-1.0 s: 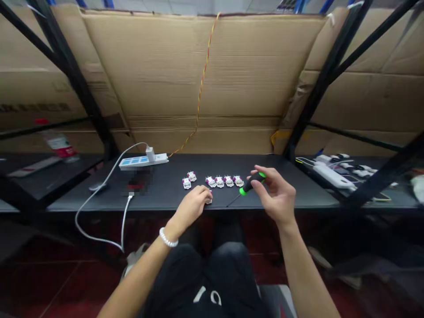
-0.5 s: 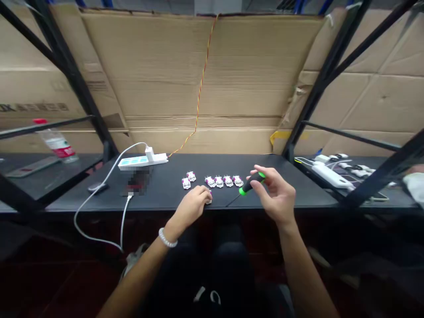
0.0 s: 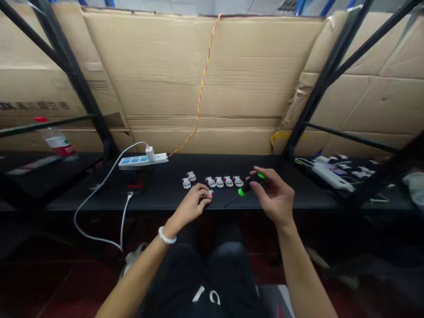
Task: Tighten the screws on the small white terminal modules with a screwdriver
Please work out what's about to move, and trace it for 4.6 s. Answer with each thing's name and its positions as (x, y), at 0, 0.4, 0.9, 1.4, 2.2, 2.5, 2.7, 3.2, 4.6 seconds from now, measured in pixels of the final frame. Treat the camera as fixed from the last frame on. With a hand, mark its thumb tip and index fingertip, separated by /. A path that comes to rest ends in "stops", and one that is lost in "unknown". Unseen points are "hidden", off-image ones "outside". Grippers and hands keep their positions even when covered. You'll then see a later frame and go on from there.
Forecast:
green and black screwdriver: (246, 187) (245, 187) (231, 181) (222, 179) (210, 175) stops
right hand: (251, 183)/(253, 169) (252, 184)/(253, 170) (237, 177)/(237, 163) (226, 173)/(225, 159) (209, 169)/(203, 154) (212, 171)/(206, 157) (208, 174)/(208, 156) (211, 167)/(209, 153) (213, 168)/(209, 153)

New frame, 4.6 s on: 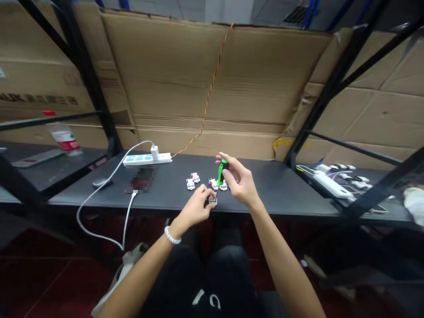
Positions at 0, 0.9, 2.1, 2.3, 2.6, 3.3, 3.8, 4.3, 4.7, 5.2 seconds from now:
green and black screwdriver: (221, 176) (221, 177) (222, 177) (223, 177) (220, 176) (220, 177) (223, 178) (253, 189) (258, 189) (255, 185)
white and purple terminal module: (213, 200) (213, 200) (213, 199) (212, 199) (212, 199) (212, 200) (212, 199) (202, 187) stops
white and purple terminal module: (213, 183) (213, 183) (213, 183) (213, 183) (213, 183) (213, 183) (213, 183) (213, 183) (213, 183) (217, 200)
left hand: (213, 204)/(216, 201) (213, 204)/(215, 201) (213, 204)/(215, 201) (213, 204)/(215, 201) (213, 204)/(215, 201) (213, 204)/(215, 201) (212, 204)/(215, 202) (200, 194)/(204, 192) (211, 193)/(215, 183) (213, 202)/(218, 199)
right hand: (221, 171)/(218, 155) (218, 174)/(216, 158) (221, 171)/(217, 157) (217, 173)/(217, 159) (216, 173)/(216, 161) (220, 173)/(217, 160) (220, 170)/(222, 161) (255, 182)/(260, 171) (260, 182)/(266, 172) (262, 179)/(268, 167)

